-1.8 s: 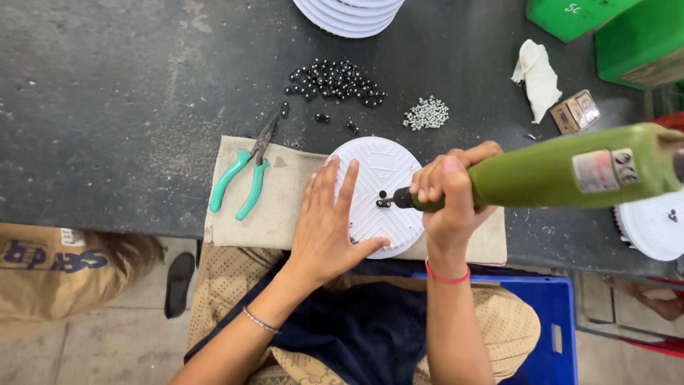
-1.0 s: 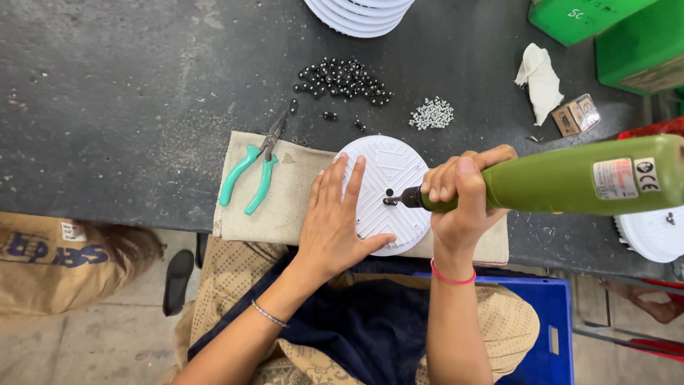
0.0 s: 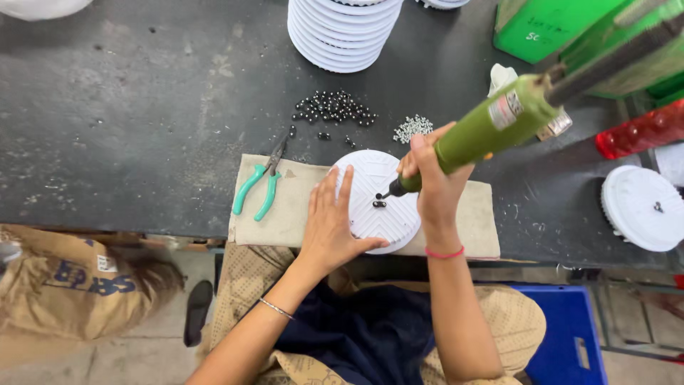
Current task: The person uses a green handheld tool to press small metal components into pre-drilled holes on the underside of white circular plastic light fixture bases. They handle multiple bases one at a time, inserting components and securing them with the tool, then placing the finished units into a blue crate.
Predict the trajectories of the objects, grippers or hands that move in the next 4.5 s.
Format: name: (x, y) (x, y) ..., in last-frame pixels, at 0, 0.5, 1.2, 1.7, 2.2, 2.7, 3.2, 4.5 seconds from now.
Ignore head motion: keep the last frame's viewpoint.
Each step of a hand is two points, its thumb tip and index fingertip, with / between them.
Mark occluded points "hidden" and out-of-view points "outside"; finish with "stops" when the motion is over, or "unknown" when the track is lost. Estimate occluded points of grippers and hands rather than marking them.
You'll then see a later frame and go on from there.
green electric screwdriver: (476, 134) (538, 107) stops
white round light fixture base: (372, 201) (367, 201) (372, 267) (377, 205) (387, 205) stops
clear plastic bag of white discs: (43, 6) (43, 6) (43, 6) (43, 6) (43, 6) (43, 6) outside (149, 112)
left hand: (383, 243)/(344, 166) (329, 265)/(336, 257) (305, 307)/(313, 295) (325, 219)/(336, 217) (322, 217)/(346, 207) (76, 32)/(64, 5) (80, 19)/outside (197, 135)/(185, 107)
right hand: (416, 136)/(426, 142) (431, 180)/(424, 175) (447, 198)/(420, 202) (420, 215)/(425, 192) (444, 192)/(445, 181) (454, 193)/(454, 189) (456, 194)/(456, 190) (359, 194)/(356, 185)

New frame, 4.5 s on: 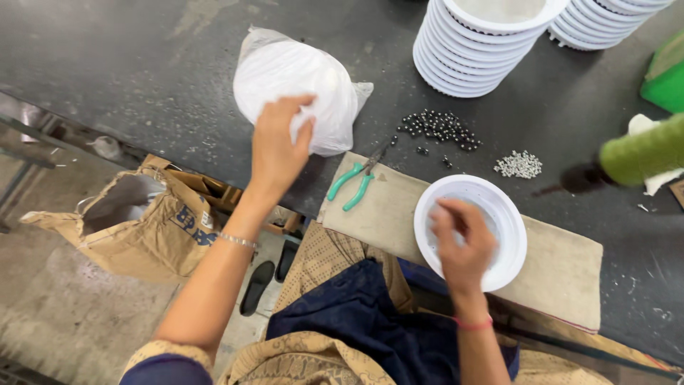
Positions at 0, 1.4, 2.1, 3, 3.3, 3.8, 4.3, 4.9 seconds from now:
clear plastic bag of white discs: (297, 94) (295, 87) (302, 89) (316, 78) (320, 74) stops
white diffuser disc: hidden hidden hidden (319, 78) (324, 76) (323, 81) (323, 75) (376, 135)
left hand: (315, 126)/(313, 101) (318, 74)/(318, 73) (160, 64)/(167, 64) (298, 88)/(271, 78) (310, 102)/(292, 103) (311, 113)/(294, 112) (290, 94)/(292, 106) (276, 105)/(274, 105)
right hand: (443, 213)/(443, 204) (335, 97)/(323, 90) (357, 108)/(352, 107) (361, 98)/(377, 71) (373, 107)/(372, 89) (371, 108)/(375, 95) (359, 82)/(361, 82) (425, 154)/(413, 152)

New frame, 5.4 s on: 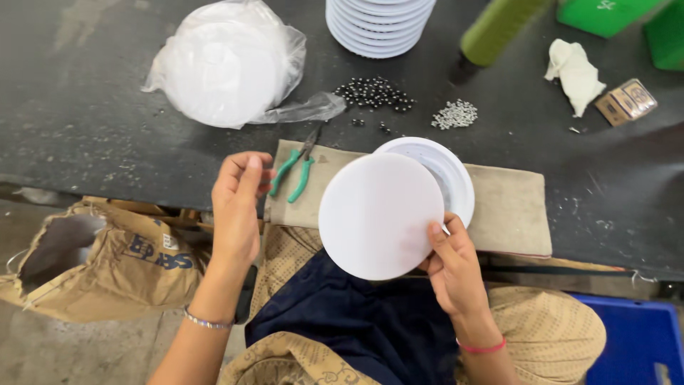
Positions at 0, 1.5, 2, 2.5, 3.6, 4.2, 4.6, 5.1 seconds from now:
white diffuser disc: (381, 216) (403, 237) (401, 232) (414, 204) (414, 195) stops
left hand: (254, 159)/(266, 159) (342, 225)/(347, 210) (342, 226)/(347, 210) (365, 198)/(364, 179) (373, 200)/(370, 170) (376, 217)/(377, 185) (384, 236)/(378, 191) (387, 230)/(379, 193)
right hand: (438, 222)/(428, 214) (453, 260)/(462, 243) (454, 263)/(465, 245) (470, 220)/(471, 208) (465, 217)/(471, 203) (462, 219)/(465, 206) (451, 233)/(461, 210) (444, 230)/(458, 211)

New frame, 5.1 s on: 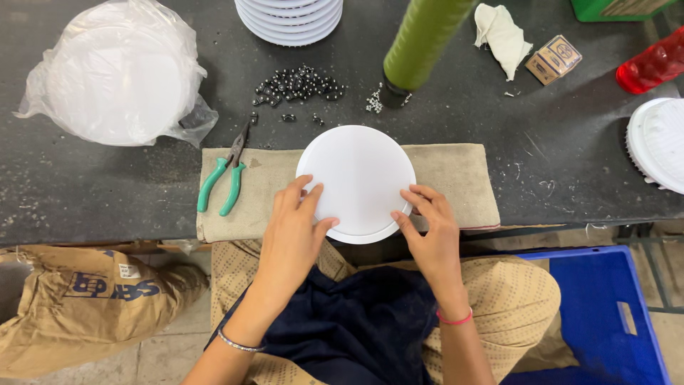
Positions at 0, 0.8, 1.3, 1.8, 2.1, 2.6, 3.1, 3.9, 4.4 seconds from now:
white round light fixture base: (356, 184) (356, 184) (356, 184) (349, 193) (340, 204) (267, 223) (309, 201) (300, 243) (306, 252)
white diffuser disc: (356, 182) (359, 186) (356, 184) (353, 191) (343, 202) (273, 221) (327, 210) hidden hidden
left hand: (335, 225)/(320, 187) (374, 175)/(368, 136) (316, 152)/(305, 121) (335, 179)/(306, 158) (325, 194)/(304, 163) (252, 219)/(229, 184) (303, 220)/(286, 183) (309, 266)/(325, 250) (311, 277)/(315, 265)
right hand: (393, 215)/(404, 193) (382, 183)/(401, 151) (458, 173)/(463, 152) (398, 200)/(419, 172) (419, 194)/(426, 167) (530, 172)/(509, 161) (479, 257)/(637, 226) (358, 246)/(356, 225) (354, 253)/(350, 235)

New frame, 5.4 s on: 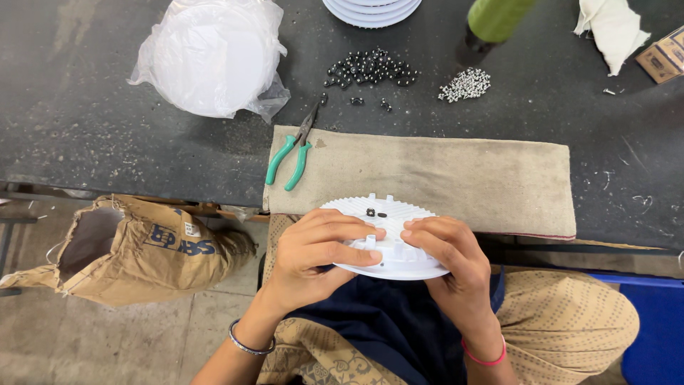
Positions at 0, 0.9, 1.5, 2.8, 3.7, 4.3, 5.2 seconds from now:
white round light fixture base: (385, 237) (385, 238) (383, 238) (409, 236) (432, 215) (426, 221) (417, 226)
left hand: (364, 266)/(374, 258) (354, 265)/(373, 257) (354, 266)/(373, 258) (382, 257)/(389, 245) (395, 230)/(419, 222) (397, 239)/(421, 234) (387, 241)/(409, 218)
right hand: (411, 249)/(410, 232) (415, 248)/(410, 233) (415, 250)/(408, 233) (413, 229)/(452, 204) (497, 129)/(503, 120) (483, 89)/(486, 89) (486, 241)/(480, 225)

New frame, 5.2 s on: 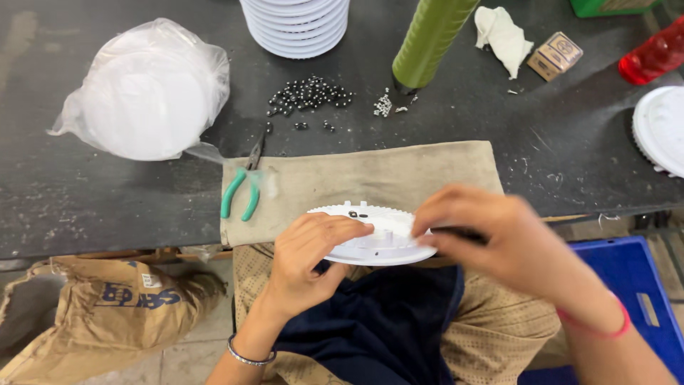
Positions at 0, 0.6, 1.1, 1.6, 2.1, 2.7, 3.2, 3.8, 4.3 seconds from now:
green electric screwdriver: (432, 41) (432, 41) (432, 41) (432, 41) outside (562, 112) (566, 114) (592, 20) (526, 13)
white round light fixture base: (372, 234) (366, 237) (366, 236) (378, 222) (370, 195) (363, 196) (361, 198) (367, 202) (368, 204)
small silver screw: hidden (391, 257) (387, 252) (379, 230) (366, 197) hidden hidden hidden hidden
left hand: (348, 253)/(363, 228) (366, 264)/(382, 238) (359, 261)/(376, 232) (361, 238)/(366, 209) (360, 210)/(358, 184) (361, 212)/(364, 188) (362, 213)/(359, 176) (362, 217)/(345, 161) (348, 221)/(359, 202)
right hand: (433, 236)/(426, 223) (409, 272)/(405, 257) (402, 260)/(393, 248) (418, 168)/(421, 146) outside (523, 85)/(514, 113) (495, 101)/(497, 121) (455, 77)/(473, 110) (462, 77)/(477, 48)

